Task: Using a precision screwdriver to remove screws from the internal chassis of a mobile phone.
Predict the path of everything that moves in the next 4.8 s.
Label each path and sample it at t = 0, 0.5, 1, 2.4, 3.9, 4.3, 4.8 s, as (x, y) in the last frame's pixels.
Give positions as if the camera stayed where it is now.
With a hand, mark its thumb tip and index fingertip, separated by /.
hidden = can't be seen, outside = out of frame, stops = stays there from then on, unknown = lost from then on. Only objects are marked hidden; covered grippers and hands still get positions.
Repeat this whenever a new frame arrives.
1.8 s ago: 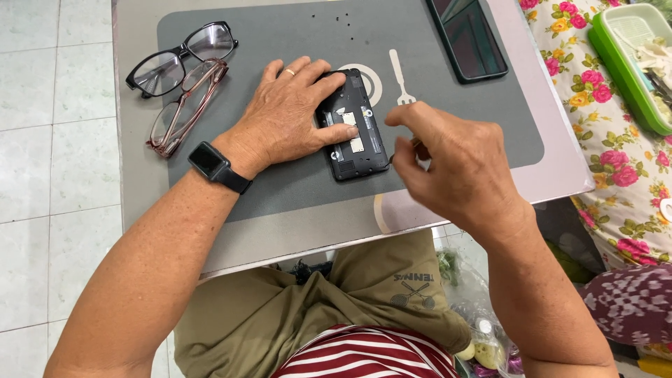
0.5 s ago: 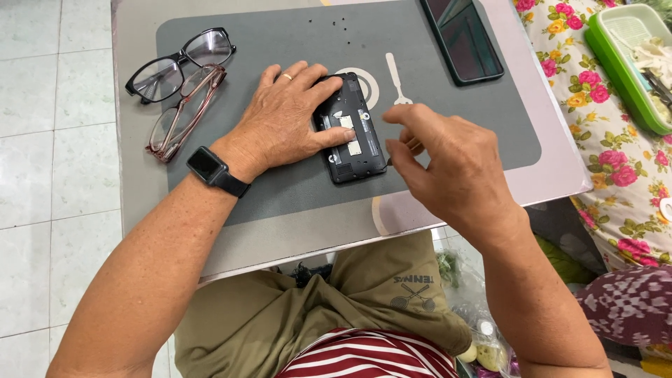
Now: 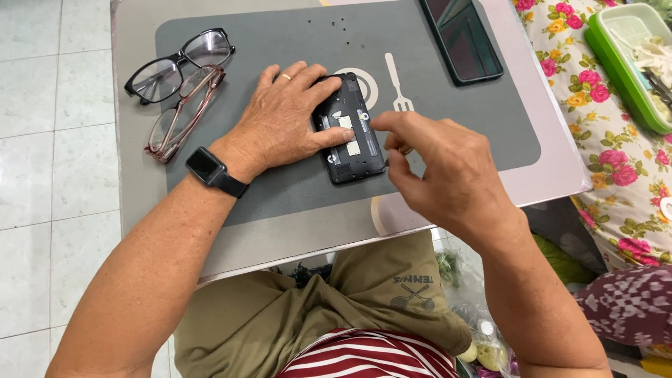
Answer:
left hand: (349, 137)/(339, 85) (350, 137)/(338, 84) (349, 138)/(338, 85) (349, 137)/(339, 85) (351, 138)/(339, 69) (351, 137)/(340, 70) (350, 138)/(341, 75)
right hand: (401, 147)/(378, 130) (402, 136)/(380, 115) (396, 135)/(390, 110) (404, 148)/(381, 121) (391, 144)/(386, 121) (397, 133)/(387, 110) (400, 142)/(374, 116)

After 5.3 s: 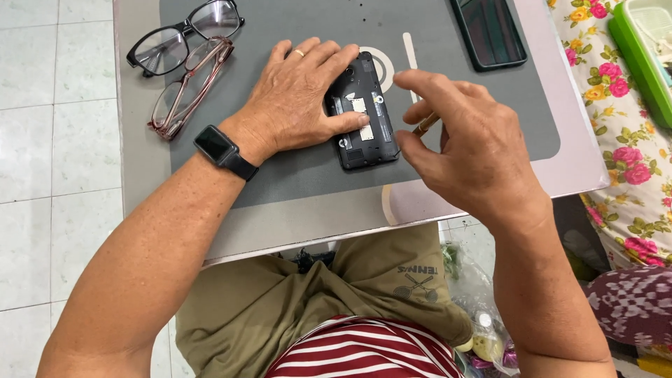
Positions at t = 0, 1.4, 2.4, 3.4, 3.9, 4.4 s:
left hand: (363, 122)/(356, 53) (372, 133)/(359, 43) stops
right hand: (406, 135)/(397, 87) (420, 128)/(401, 96) (419, 126)/(399, 95) (411, 124)/(404, 94) (427, 135)/(406, 93) (435, 137)/(411, 90)

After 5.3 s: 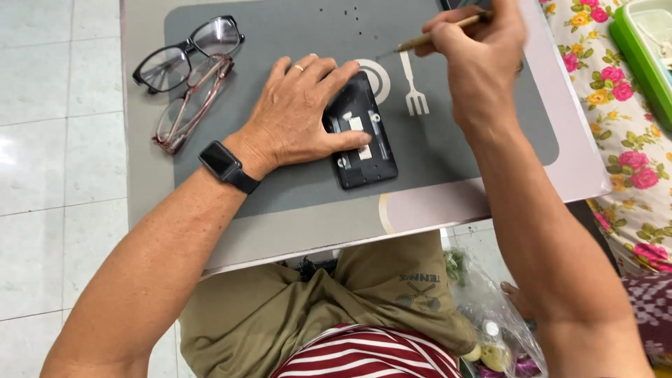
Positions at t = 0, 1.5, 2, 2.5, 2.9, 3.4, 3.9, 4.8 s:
gold precision screwdriver: (436, 36) (428, 34) (461, 20) (482, 136) (445, 167) (433, 166) (428, 168) (407, 154)
left hand: (363, 140)/(356, 66) (366, 33)/(341, 50) (328, 75)/(327, 56) (343, 104)/(319, 88) (359, 147)/(329, 46) (358, 146)/(328, 67) (357, 146)/(330, 75) (356, 145)/(335, 73)
right hand: (439, 30)/(454, 9) (448, 20)/(445, 15) (481, 17)/(478, 8) (495, 111)/(507, 94) (448, 135)/(472, 122) (429, 135)/(447, 124) (417, 139)/(430, 128) (380, 143)/(376, 128)

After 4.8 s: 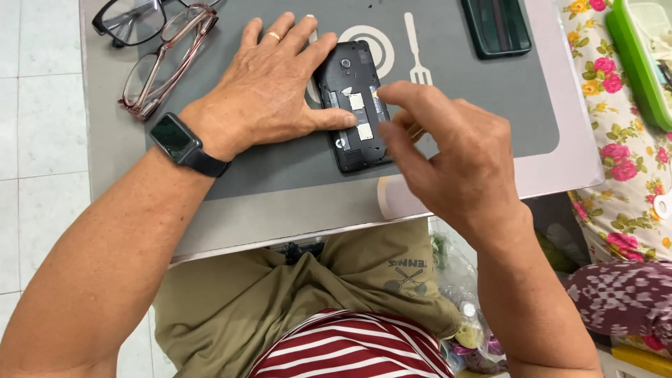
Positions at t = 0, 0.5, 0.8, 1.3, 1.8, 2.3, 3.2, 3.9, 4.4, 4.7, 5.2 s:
right hand: (386, 119)/(385, 101) (405, 134)/(379, 103) (405, 140)/(373, 114) (405, 126)/(385, 112) (398, 123)/(382, 115) (411, 143)/(377, 113) (391, 120)/(393, 105) (400, 115)/(401, 115) (403, 127)/(385, 109) (404, 123)/(386, 108) (407, 131)/(386, 108)

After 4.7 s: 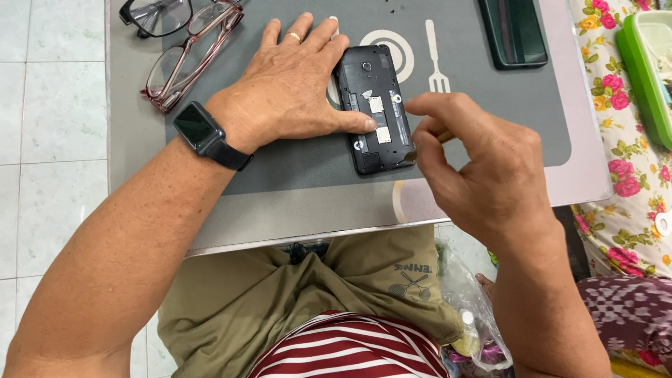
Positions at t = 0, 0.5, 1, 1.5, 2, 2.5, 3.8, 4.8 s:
gold precision screwdriver: (442, 139) (444, 140) (447, 138) (441, 140) (440, 142) (428, 145) (438, 141) (439, 136)
right hand: (429, 128)/(413, 113) (431, 137)/(412, 113) (429, 132)/(419, 107) (424, 136)/(414, 107) (425, 131)/(412, 108) (422, 143)/(395, 111) (425, 141)/(413, 106) (421, 134)/(411, 100)

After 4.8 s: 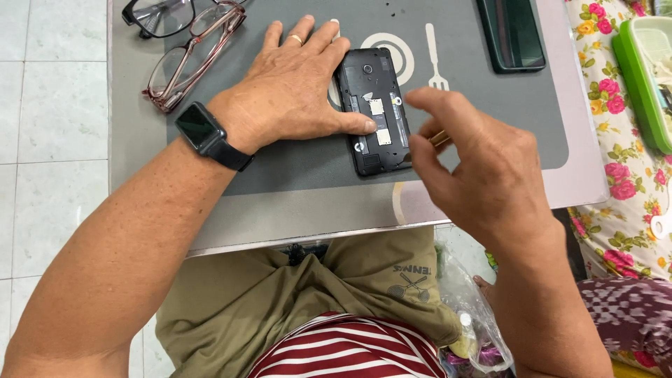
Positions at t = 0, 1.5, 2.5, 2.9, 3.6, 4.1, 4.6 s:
gold precision screwdriver: (440, 139) (445, 139) (455, 144) (453, 143) (444, 151) (444, 146) (437, 152)
right hand: (422, 136)/(413, 103) (425, 131)/(423, 104) (446, 123)/(433, 116) (430, 130)/(434, 123) (422, 126)/(416, 131) (411, 174)/(437, 84) (456, 146)/(423, 122)

